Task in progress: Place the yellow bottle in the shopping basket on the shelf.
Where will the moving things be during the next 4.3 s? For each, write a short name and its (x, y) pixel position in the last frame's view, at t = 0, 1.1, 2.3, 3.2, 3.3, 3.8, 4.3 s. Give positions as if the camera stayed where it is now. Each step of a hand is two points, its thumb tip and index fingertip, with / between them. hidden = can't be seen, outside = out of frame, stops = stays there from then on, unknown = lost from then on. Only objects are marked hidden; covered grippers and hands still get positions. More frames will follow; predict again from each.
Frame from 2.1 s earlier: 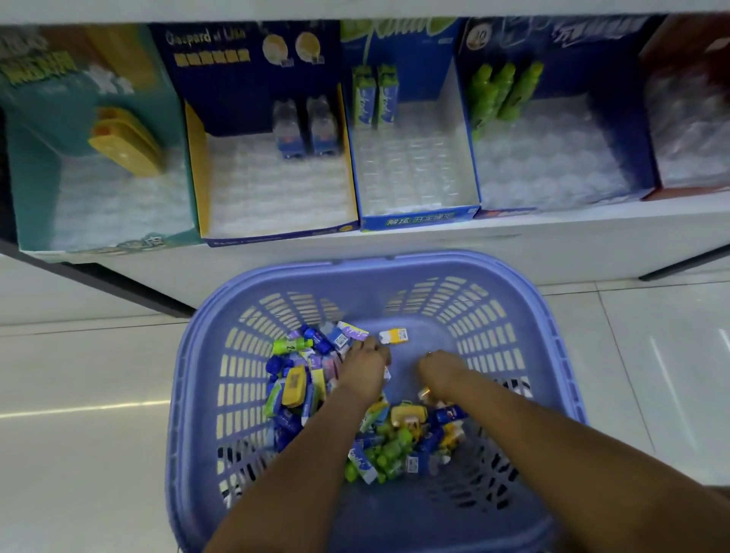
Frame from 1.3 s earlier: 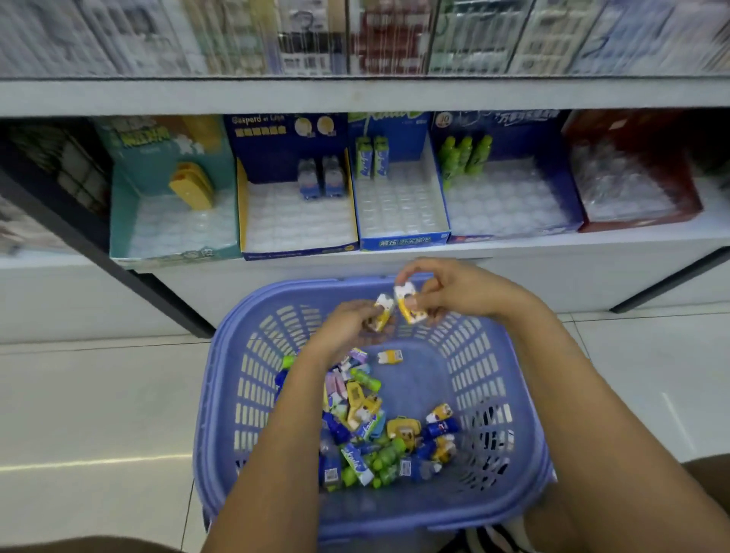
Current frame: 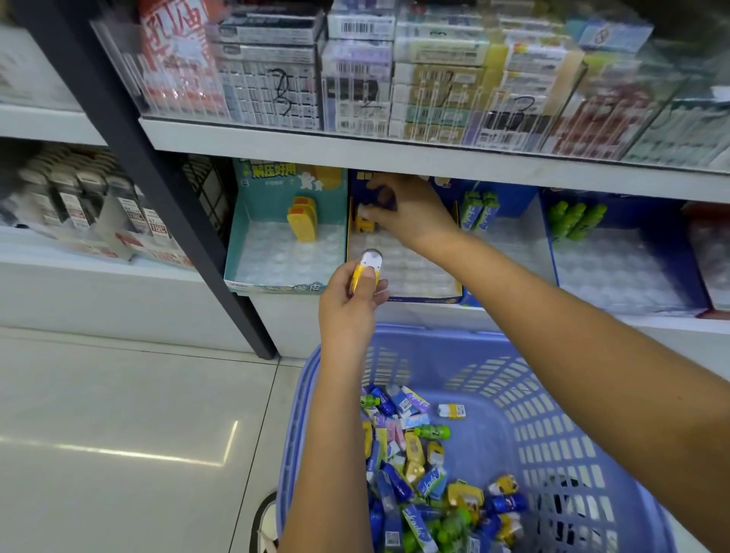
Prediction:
yellow bottle with white cap: (366, 271) (364, 228) stops
yellow bottle with white cap: (452, 410) (452, 410) (463, 430) (417, 209) (403, 206) (391, 218) (388, 220)
yellow bottle with white cap: (436, 453) (436, 453) (440, 446) (401, 297) (387, 289) (376, 269) (386, 260)
left hand: (367, 269)/(372, 259) (403, 302)/(391, 275) (435, 450)/(428, 458) (395, 290)/(390, 293) (382, 281)/(386, 287) (380, 270)/(381, 266) (386, 269)/(383, 259)
right hand: (361, 209)/(368, 192) (370, 218)/(365, 211) (467, 429)/(459, 416) (423, 204)/(420, 189) (408, 199)/(402, 186) (393, 211)/(392, 199) (388, 209)/(386, 200)

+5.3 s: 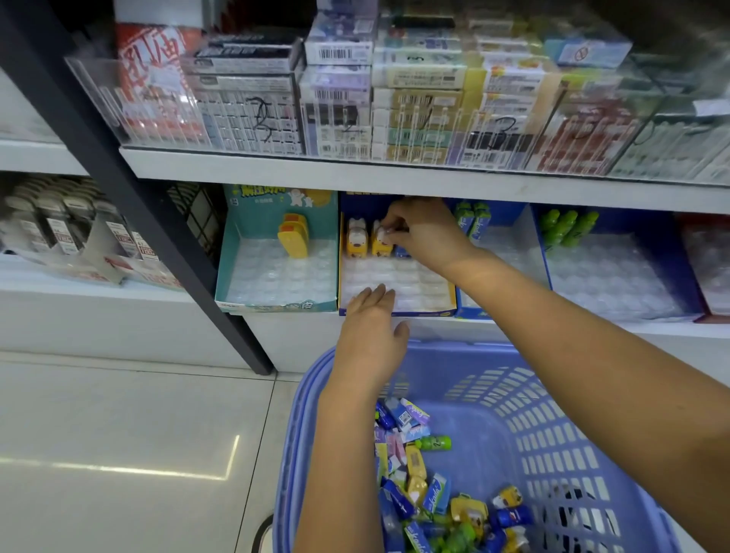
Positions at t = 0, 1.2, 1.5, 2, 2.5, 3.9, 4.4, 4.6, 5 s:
yellow bottle with white cap: (508, 497) (506, 500) (495, 474) (507, 425) (472, 324) hidden (355, 246) stops
yellow bottle with white cap: (516, 539) (516, 539) (516, 544) (494, 468) (468, 382) (366, 261) (353, 264) stops
left hand: (403, 314)/(388, 280) (489, 548)/(480, 535) (504, 529)/(498, 525) (515, 534)/(507, 531) (474, 374)/(480, 374) (375, 306)/(354, 272) (384, 325)/(368, 293) (385, 326)/(372, 293) (436, 439)/(443, 441)
right hand: (385, 235)/(386, 226) (511, 488)/(516, 487) (503, 475)/(510, 476) (518, 436)/(501, 415) (473, 324)/(468, 305) (370, 265)/(371, 241) (363, 266)/(355, 246) (367, 263)/(353, 240) (475, 447)/(472, 437)

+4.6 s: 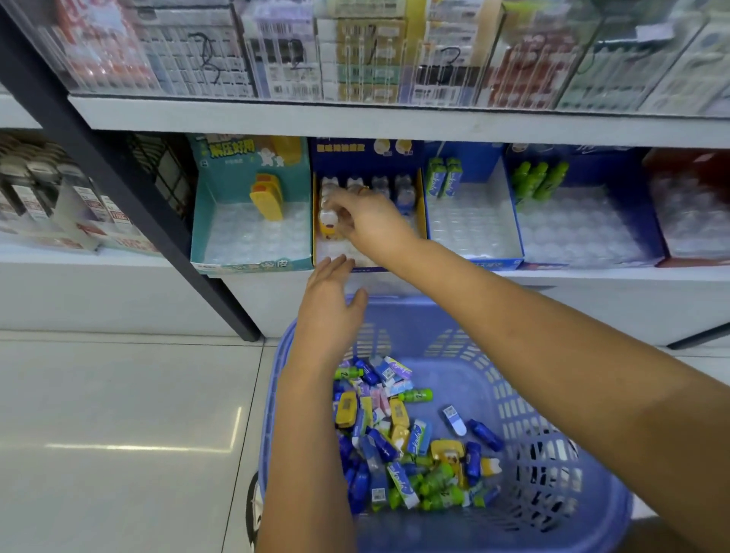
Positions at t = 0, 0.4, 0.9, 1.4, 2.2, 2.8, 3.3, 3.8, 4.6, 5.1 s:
yellow bottle with white cap: (490, 466) (490, 466) (488, 476) (461, 383) (393, 209) (357, 212) stops
yellow bottle with white cap: hidden hidden hidden (424, 397) (344, 275) (335, 257) (366, 211) (356, 224) stops
dark blue bottle: (473, 461) (473, 461) (473, 461) (473, 461) (473, 461) (473, 461) (473, 461) (473, 461) (473, 461) (439, 415)
left hand: (362, 281)/(349, 251) (415, 389)/(422, 391) (454, 461)/(450, 459) (415, 395)/(419, 403) (337, 266)/(350, 271) (329, 256)/(335, 245) (368, 264)/(357, 236) (377, 279)/(361, 247) (430, 390)/(438, 382) (424, 409)/(433, 403)
right hand: (343, 221)/(328, 200) (453, 395)/(451, 387) (484, 466)/(481, 456) (458, 383)/(452, 379) (395, 208)/(397, 188) (359, 210)/(352, 191) (373, 213)/(369, 193) (361, 222)/(351, 206) (468, 387)/(476, 386) (475, 416)/(477, 417)

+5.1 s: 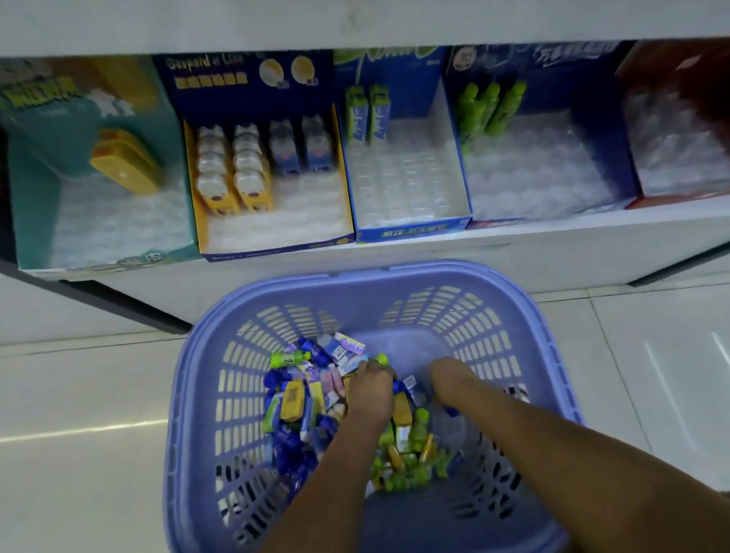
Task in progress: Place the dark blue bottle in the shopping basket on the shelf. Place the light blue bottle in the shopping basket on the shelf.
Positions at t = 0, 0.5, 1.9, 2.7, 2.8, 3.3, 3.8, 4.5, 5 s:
dark blue bottle: (449, 408) (483, 323) (536, 106) stops
dark blue bottle: (397, 387) (428, 328) (514, 192) (550, 155) (560, 145) (575, 99) (551, 106) (560, 104) (560, 104)
light blue bottle with clear cap: (415, 390) (415, 390) (415, 390) (415, 390) (415, 390) (415, 390) (415, 390) (415, 390) (407, 372)
left hand: (382, 382)/(392, 373) (455, 301)/(462, 308) (531, 185)/(530, 179) (558, 170)/(541, 120) (565, 173)/(542, 130) (547, 223)/(530, 181) (543, 223)/(527, 183) (396, 332)/(398, 324) (360, 415)/(361, 396)
right hand: (435, 382)/(436, 383) (492, 328)/(472, 304) (537, 104)/(538, 94) (552, 143)/(547, 122) (569, 128)/(560, 104) (584, 94)/(568, 76) (553, 109)/(544, 92) (421, 329)/(452, 332) (404, 409)/(397, 391)

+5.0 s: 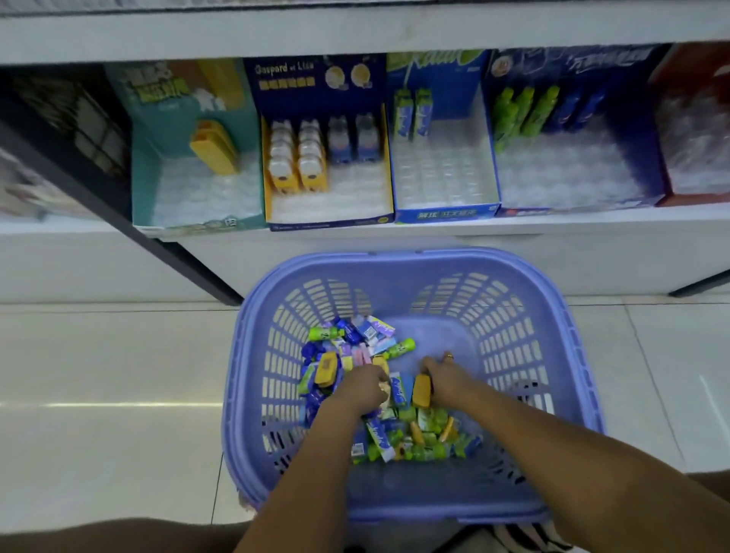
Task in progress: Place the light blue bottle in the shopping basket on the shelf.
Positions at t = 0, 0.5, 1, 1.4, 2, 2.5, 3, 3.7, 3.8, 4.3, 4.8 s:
light blue bottle with clear cap: (435, 356) (424, 340) (428, 335) (435, 302) (383, 138) (371, 149) (367, 155) stops
light blue bottle with clear cap: hidden hidden hidden hidden (359, 233) (313, 214) (331, 202) (346, 149) (345, 153) (340, 160) (338, 157)
left hand: (383, 390)/(385, 374) (365, 377)/(370, 363) (373, 340)/(365, 312) (376, 324)/(375, 321) (361, 222)/(372, 223) (316, 224)/(310, 199) (322, 212)/(317, 189) (348, 222)/(344, 198) (349, 228)/(344, 201) (356, 233)/(347, 202) (363, 306)/(368, 311)
right hand: (425, 390)/(420, 374) (431, 346)/(422, 343) (426, 334)/(418, 329) (434, 301)/(420, 292) (389, 135)/(393, 112) (371, 150)/(370, 133) (370, 153)/(365, 133) (344, 140)/(344, 126) (346, 146)/(345, 132) (338, 151)/(342, 140) (390, 326)/(400, 318)

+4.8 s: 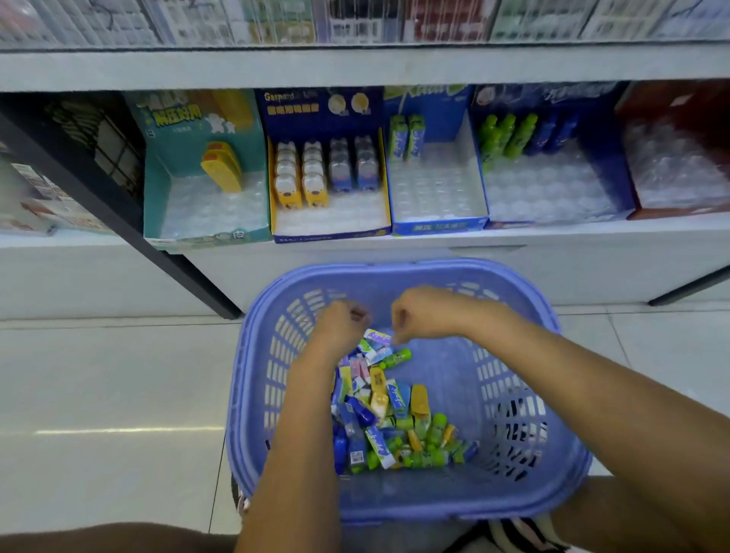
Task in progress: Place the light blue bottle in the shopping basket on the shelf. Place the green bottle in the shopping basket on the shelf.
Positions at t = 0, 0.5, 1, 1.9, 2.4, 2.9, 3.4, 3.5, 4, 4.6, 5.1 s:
green bottle: (436, 430) (435, 435) (438, 366) (481, 228) (512, 147) (510, 154) (519, 146) stops
green bottle: (395, 359) (401, 361) (405, 363) (435, 264) (429, 270) (449, 238) (436, 215) (455, 190) (533, 152) (539, 148) (539, 148)
left hand: (365, 317)/(369, 322) (392, 376)/(393, 357) (402, 373)/(390, 363) (463, 251)/(460, 272) (421, 234)/(456, 259) (448, 235)/(462, 210) (442, 216)/(436, 195) (438, 222)/(430, 193) (448, 251)/(449, 214) (444, 244)/(449, 230) (366, 401)/(368, 388)
right hand: (392, 336)/(401, 328) (448, 435)/(431, 424) (427, 368)/(431, 365) (478, 219)/(476, 213) (519, 147)/(518, 130) (512, 160)/(515, 137) (430, 208)/(433, 196) (455, 183)/(458, 167) (536, 152)/(542, 135) (527, 161)/(538, 150) (435, 413)/(422, 378)

